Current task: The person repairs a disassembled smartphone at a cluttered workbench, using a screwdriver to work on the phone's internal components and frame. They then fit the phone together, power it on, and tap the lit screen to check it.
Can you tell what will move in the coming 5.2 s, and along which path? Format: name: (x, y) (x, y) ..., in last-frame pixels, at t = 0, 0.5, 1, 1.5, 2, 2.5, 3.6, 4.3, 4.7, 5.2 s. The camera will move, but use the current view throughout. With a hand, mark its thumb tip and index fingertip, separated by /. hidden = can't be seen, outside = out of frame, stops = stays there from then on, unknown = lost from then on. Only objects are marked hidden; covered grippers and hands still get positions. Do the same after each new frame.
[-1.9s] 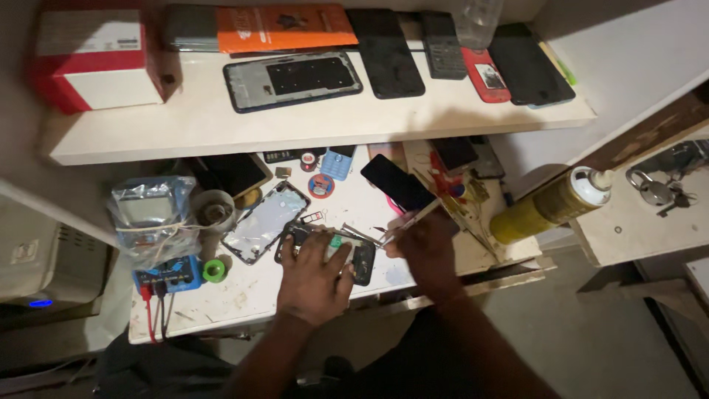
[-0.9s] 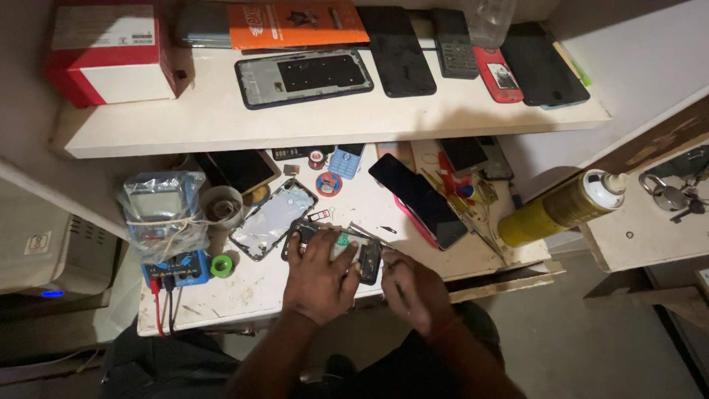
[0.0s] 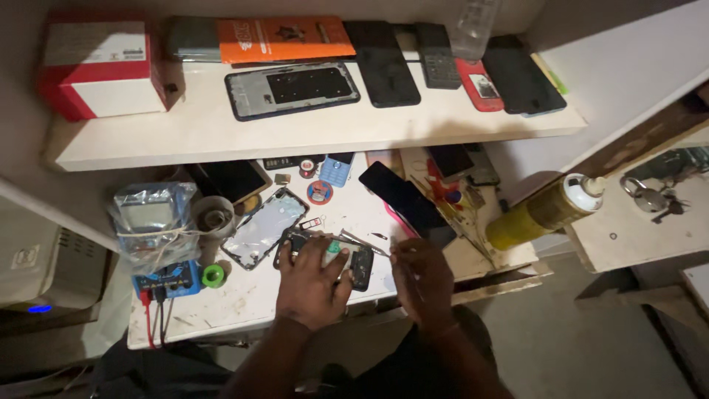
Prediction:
metal tweezers: (409, 277) (393, 287) (386, 288) (393, 260) (411, 266) (410, 241) (344, 201) (363, 203) (378, 210) (378, 208)
silver precision screwdriver: (363, 243) (363, 243) (363, 243) (363, 243) (363, 243) (363, 243) (350, 195) (360, 201) (377, 228) (370, 224)
right hand: (398, 258)/(402, 256) (376, 271)/(383, 264) (372, 274)/(379, 270) (382, 262)/(388, 262) (387, 255)/(394, 253) (382, 240)/(384, 237) (359, 224)/(357, 225) (357, 223)/(359, 222) (389, 218)/(394, 219) (378, 231)/(381, 233)

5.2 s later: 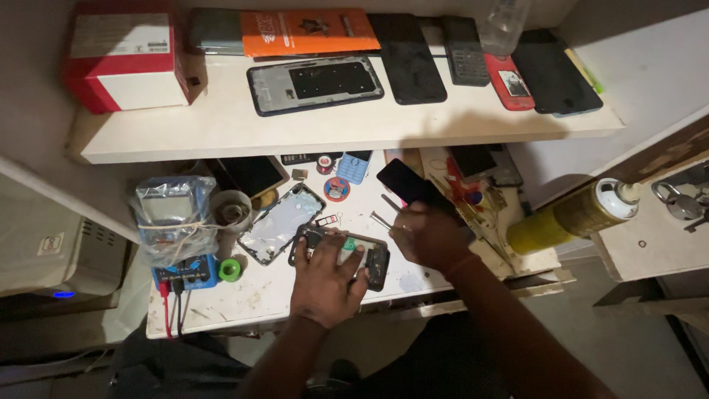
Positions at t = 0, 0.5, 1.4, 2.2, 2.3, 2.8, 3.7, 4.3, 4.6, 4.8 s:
silver precision screwdriver: (388, 225) (421, 202) (411, 206) (416, 228) stops
left hand: (363, 273)/(359, 249) (363, 274)/(358, 249) (361, 273)/(358, 249) (363, 274)/(360, 249) (364, 274)/(359, 249) (363, 272)/(358, 249) (363, 273)/(359, 249) (364, 273)/(359, 249) (360, 279)/(364, 247) (362, 282)/(375, 242)
right hand: (396, 233)/(399, 235) (419, 211)/(421, 210) (406, 210)/(415, 200) (415, 226)/(436, 205) (414, 226)/(434, 205) (415, 227)/(435, 206) (415, 229)/(437, 204) (414, 232)/(436, 206) (409, 235)/(430, 207) (409, 236)/(432, 208)

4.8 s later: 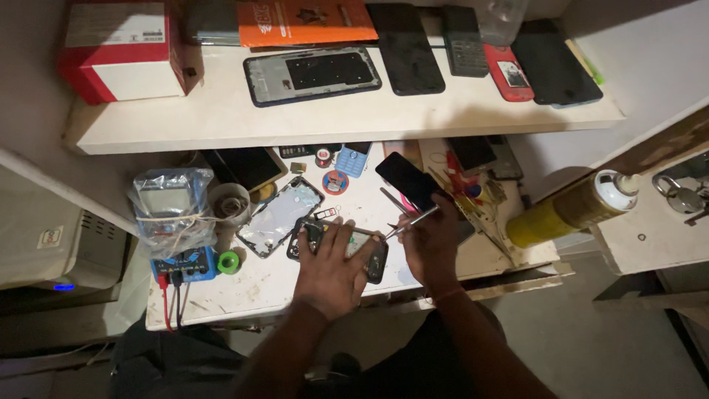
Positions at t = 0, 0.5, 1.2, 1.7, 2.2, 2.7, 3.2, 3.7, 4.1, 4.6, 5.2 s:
silver precision screwdriver: (413, 222) (416, 221) (411, 223) (407, 223) (400, 221) (390, 221) (389, 221) (392, 223) (391, 224) (388, 221) (418, 207)
right hand: (407, 229)/(431, 201) (414, 226)/(425, 210) (406, 233)/(429, 202) (400, 233)/(418, 201) (386, 230)/(396, 210) (383, 227)/(384, 213) (379, 225)/(384, 210) (382, 230)/(387, 211) (379, 229)/(386, 217) (376, 228)/(382, 213) (403, 209)/(427, 177)

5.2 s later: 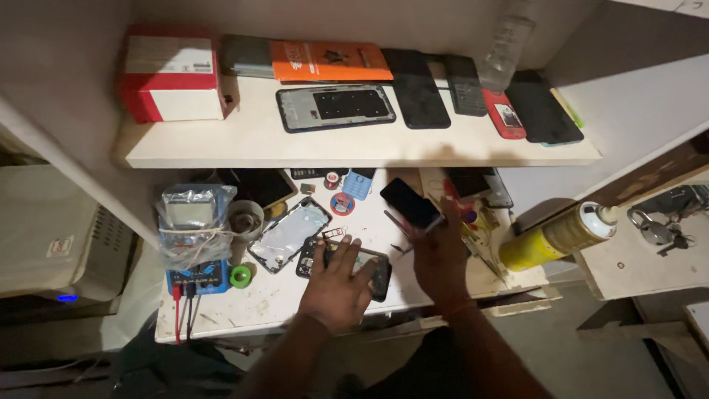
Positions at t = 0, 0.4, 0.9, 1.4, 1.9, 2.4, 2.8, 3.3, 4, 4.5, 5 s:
black smartphone with open back: (343, 267) (344, 267) (343, 266) (340, 265) (355, 246) (385, 252) (387, 254) (388, 255) (363, 264) (357, 272) (357, 272)
silver precision screwdriver: (425, 229) (410, 237) stops
small SIM card tray: (333, 233) (333, 233) (333, 233) (333, 233) (333, 233) (333, 233) (336, 227) (339, 221) (323, 235) (321, 240) (321, 242)
left hand: (366, 290)/(372, 260) (361, 282)/(364, 243) (283, 282)/(266, 260) (288, 280)/(279, 262) (311, 273)/(308, 259) (321, 246)/(320, 238) (331, 229)/(327, 223) (343, 228)/(333, 225) (320, 245)/(323, 239) (319, 251)/(319, 244) (320, 255)/(318, 246)
right hand: (411, 231)/(435, 202) (408, 250)/(405, 223) (354, 281)/(353, 246) (338, 289)/(343, 243) (365, 262)/(355, 250) (419, 231)/(366, 243) (417, 233)/(366, 246) (405, 234)/(369, 245) (367, 262)/(365, 247) (357, 223)/(353, 214) (355, 218)/(356, 218)

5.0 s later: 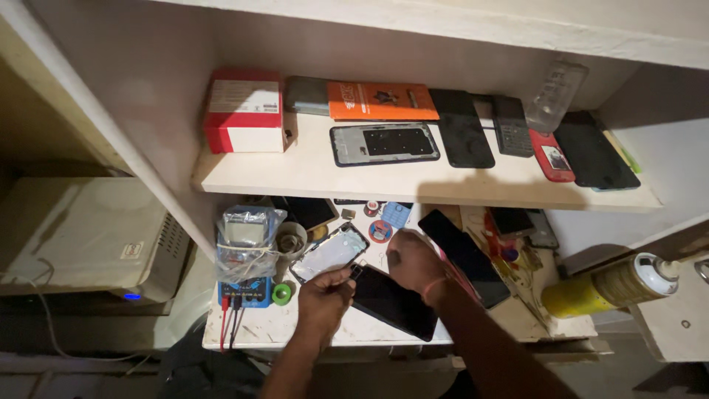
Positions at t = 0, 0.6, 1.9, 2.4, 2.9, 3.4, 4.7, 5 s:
small SIM card tray: (356, 272) (372, 274) (375, 280) (375, 281) (376, 283) (380, 287) (367, 306) (337, 289)
left hand: (354, 284)/(353, 274) (367, 286)/(366, 277) (371, 289)/(370, 281) (372, 293)/(372, 284) (374, 295)/(376, 285) (373, 296)/(375, 287) (363, 298)/(369, 305) (333, 284)/(336, 289)
right hand: (390, 251)/(391, 251) (388, 277)/(384, 270) (381, 278)/(378, 271) (382, 282)/(379, 273) (382, 282)/(379, 272) (388, 284)/(385, 283) (370, 305)/(368, 298) (377, 329)/(393, 272)

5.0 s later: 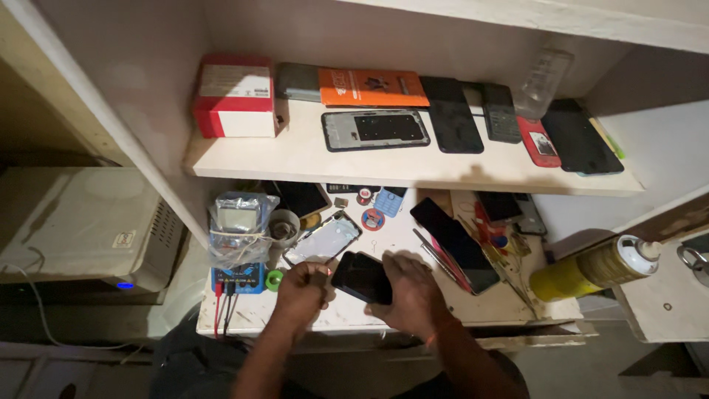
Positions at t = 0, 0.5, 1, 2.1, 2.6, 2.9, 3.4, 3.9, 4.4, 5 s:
black smartphone with open back: (370, 280) (377, 271) (389, 263) (390, 271) (383, 274) (380, 276) (381, 275) (380, 277) (376, 280) (373, 272)
small SIM card tray: (330, 273) (334, 267) (371, 264) (366, 276) (356, 274) (354, 276) hidden hidden hidden hidden
left hand: (326, 268)/(329, 273) (328, 267)/(332, 269) (366, 259)/(369, 263) (364, 273)/(367, 280) (357, 273)/(355, 270) (355, 276)/(353, 278) (353, 278)/(352, 258) (351, 278)/(345, 260) (352, 276)/(342, 252) (331, 261)/(348, 259)
right hand: (369, 310)/(385, 254) (384, 296)/(391, 249) (388, 291)/(402, 234) (393, 288)/(404, 230) (397, 293)/(402, 237) (398, 296)/(399, 236) (400, 298)/(396, 241) (402, 301)/(394, 244) (390, 302)/(391, 244) (382, 299)/(389, 248)

